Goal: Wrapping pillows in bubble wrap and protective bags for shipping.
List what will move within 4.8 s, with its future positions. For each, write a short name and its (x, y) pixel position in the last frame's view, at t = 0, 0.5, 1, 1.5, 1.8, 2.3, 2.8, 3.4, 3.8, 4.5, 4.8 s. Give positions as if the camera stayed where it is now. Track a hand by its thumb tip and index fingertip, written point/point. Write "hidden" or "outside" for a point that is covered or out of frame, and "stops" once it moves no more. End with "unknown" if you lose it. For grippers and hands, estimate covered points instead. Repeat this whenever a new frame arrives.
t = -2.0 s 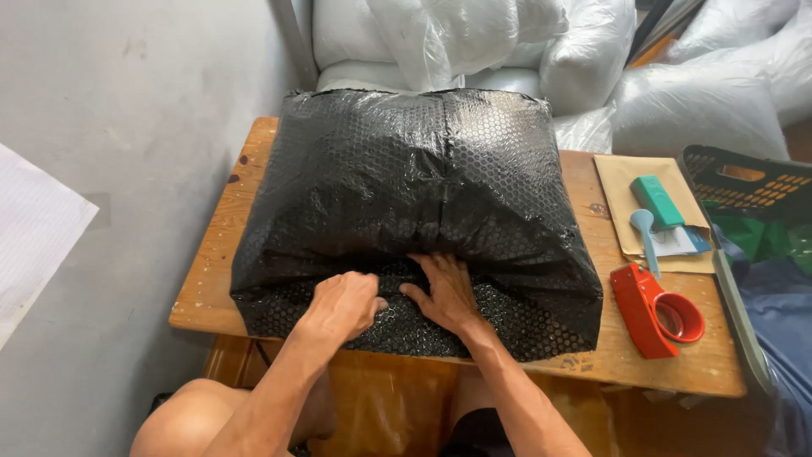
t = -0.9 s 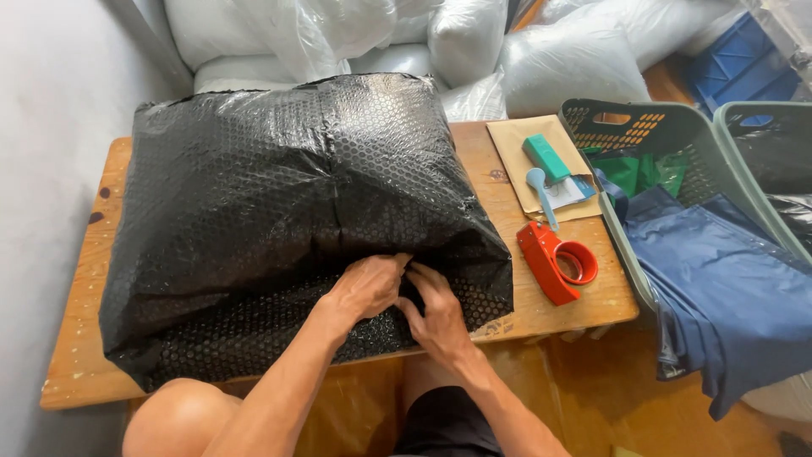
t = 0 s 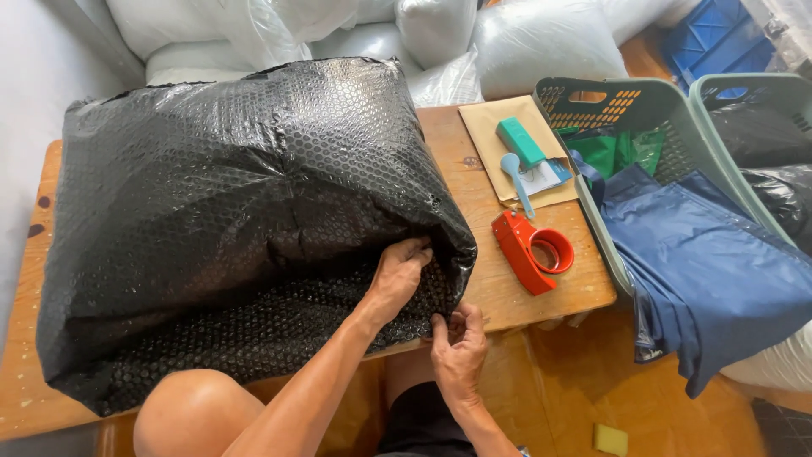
pillow in black bubble wrap: (251, 232) (251, 229) (248, 230) (247, 231) (252, 229) (254, 231) (250, 233) (249, 233) (258, 228) (264, 225) (274, 219)
left hand: (431, 251)/(437, 238) (434, 253)/(426, 253) (423, 251)/(423, 244) (428, 244)/(424, 244) (437, 242)/(428, 247) (432, 254)/(439, 239) (443, 257)/(438, 239) (442, 266)/(438, 244) (425, 296)/(413, 290) (314, 294)/(317, 271) (270, 310)/(258, 303)
right hand: (436, 316)/(446, 309) (441, 318)/(438, 305) (439, 320)/(431, 311) (445, 262)/(487, 240) (462, 248)/(470, 242) (442, 267)/(463, 259) (435, 310)/(465, 282) (451, 257)/(473, 248) (459, 255)/(461, 252) (319, 271)/(318, 263) (303, 287)/(308, 251)

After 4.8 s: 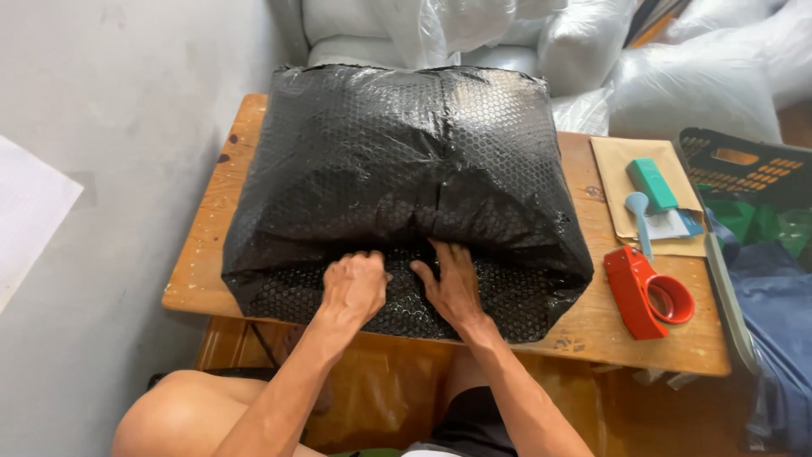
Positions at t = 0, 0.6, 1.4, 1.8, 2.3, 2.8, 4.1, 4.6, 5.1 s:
pillow in black bubble wrap: (409, 201) (409, 206) (415, 207) (417, 211) (415, 205) (406, 202) (400, 198) (399, 187) (406, 172)
left hand: (384, 277)/(374, 269) (334, 287)/(318, 275) (291, 262)/(235, 250) (253, 291)/(229, 300) (268, 258)/(242, 261) (395, 245)/(412, 231) (387, 244)/(433, 249) (411, 233)/(442, 225) (410, 214)/(413, 215)
right hand: (417, 265)/(429, 235) (405, 274)/(427, 239) (404, 274)/(426, 240) (404, 275)/(426, 240) (408, 280)/(427, 243) (406, 278)/(425, 243) (435, 305)/(415, 303) (434, 272)/(417, 271) (421, 215)/(425, 220)

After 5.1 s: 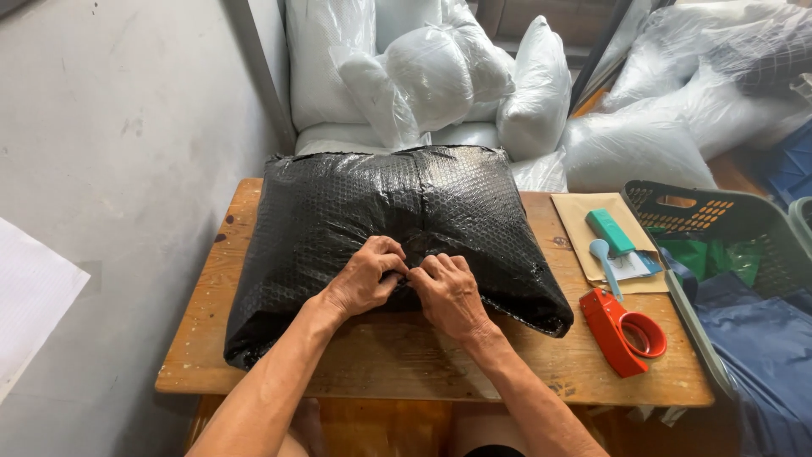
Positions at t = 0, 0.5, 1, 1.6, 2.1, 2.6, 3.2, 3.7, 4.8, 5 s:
pillow in black bubble wrap: (393, 239) (395, 239) (396, 237) (394, 237) (390, 244) (406, 230) (420, 228) (415, 229) (385, 239) (383, 238)
strip of clear tape: hidden hidden hidden hidden hidden (649, 408) (649, 408) (655, 412) (408, 270) (405, 269)
left hand: (399, 276)/(403, 276) (409, 296)/(403, 276) (397, 272)/(399, 270) (399, 271)/(394, 261) (403, 273)/(398, 257) (414, 268)/(392, 259) (411, 268)/(389, 260) (411, 268)/(390, 259) (407, 268)/(399, 251) (401, 269)/(399, 250)
right hand: (410, 276)/(414, 280) (411, 269)/(423, 274) (423, 269)/(430, 267) (417, 271)/(426, 269) (418, 271)/(430, 259) (503, 371)/(504, 365) (651, 428)/(632, 426) (642, 423)/(641, 427) (418, 279)/(422, 264) (419, 269)/(421, 262)

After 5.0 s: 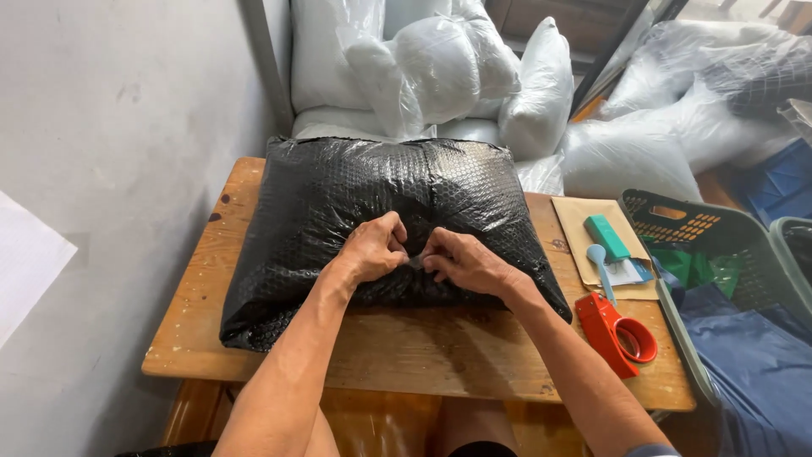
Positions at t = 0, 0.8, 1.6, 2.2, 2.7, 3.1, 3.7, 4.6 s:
left hand: (405, 260)/(404, 242) (404, 256)/(403, 237) (409, 259)/(404, 235) (407, 261)/(408, 238) (410, 264)/(417, 250) (416, 264)/(416, 258) (410, 251)/(402, 237) (409, 241)/(403, 231)
right hand: (425, 261)/(426, 255) (422, 252)/(418, 245) (417, 255)/(420, 242) (422, 266)/(431, 236) (423, 258)/(429, 261) (424, 256)/(429, 259) (421, 260)/(432, 258) (420, 238)/(441, 235)

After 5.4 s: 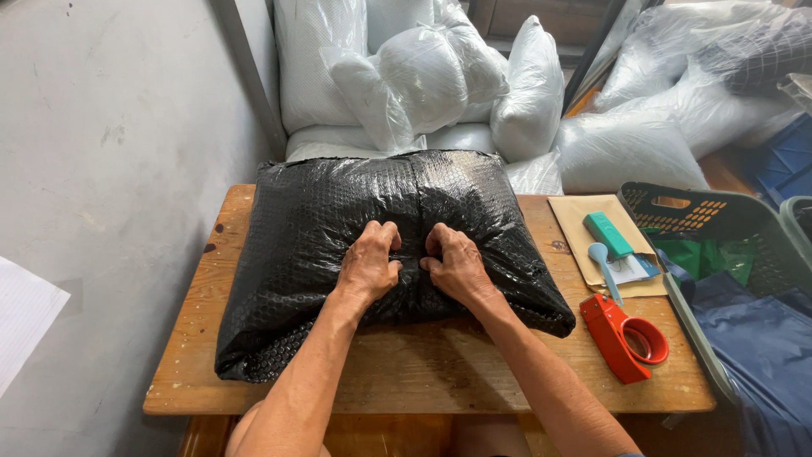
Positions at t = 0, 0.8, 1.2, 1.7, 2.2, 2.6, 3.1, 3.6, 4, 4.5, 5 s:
left hand: (400, 267)/(396, 248) (398, 277)/(397, 252) (398, 266)/(397, 250) (485, 319)/(481, 296) (514, 305)/(508, 307) (520, 304)/(524, 298) (533, 312)/(534, 309) (533, 312)/(531, 312) (528, 313)/(536, 300) (533, 311)/(530, 309) (528, 300)/(530, 305)
right hand: (419, 265)/(430, 249) (418, 277)/(426, 253) (421, 260)/(429, 252) (548, 346)/(583, 335) (548, 331)/(551, 320) (555, 321)/(549, 321) (562, 336)/(551, 334) (548, 327)/(548, 329) (537, 322)/(542, 329) (542, 313)/(557, 307) (548, 307)/(557, 299)

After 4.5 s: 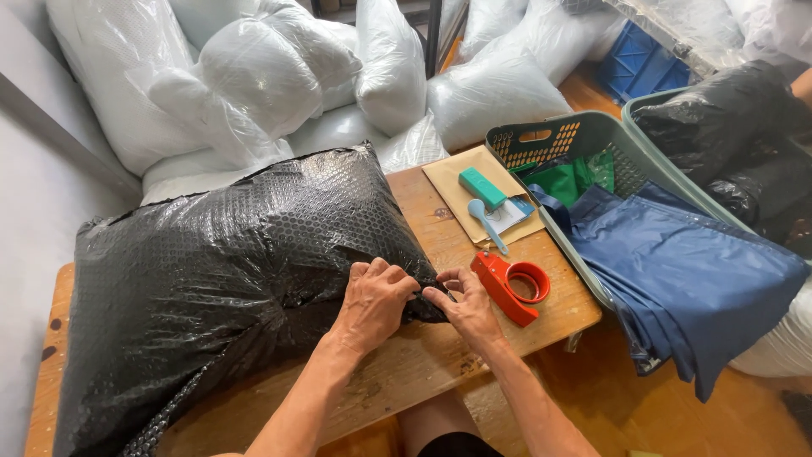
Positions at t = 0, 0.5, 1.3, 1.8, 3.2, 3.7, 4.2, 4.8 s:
left hand: (412, 292)/(408, 291) (406, 283)/(409, 287) (409, 287)/(411, 289) (408, 276)/(395, 248) (413, 300)/(419, 276) (415, 299)/(410, 288) (414, 293)/(406, 293) (412, 295)/(403, 298)
right hand: (422, 291)/(437, 278) (427, 282)/(438, 269) (433, 303)/(445, 298) (420, 289)/(438, 274) (426, 292)/(428, 275) (420, 309)/(420, 295) (420, 298)/(427, 294) (416, 292)/(415, 261)

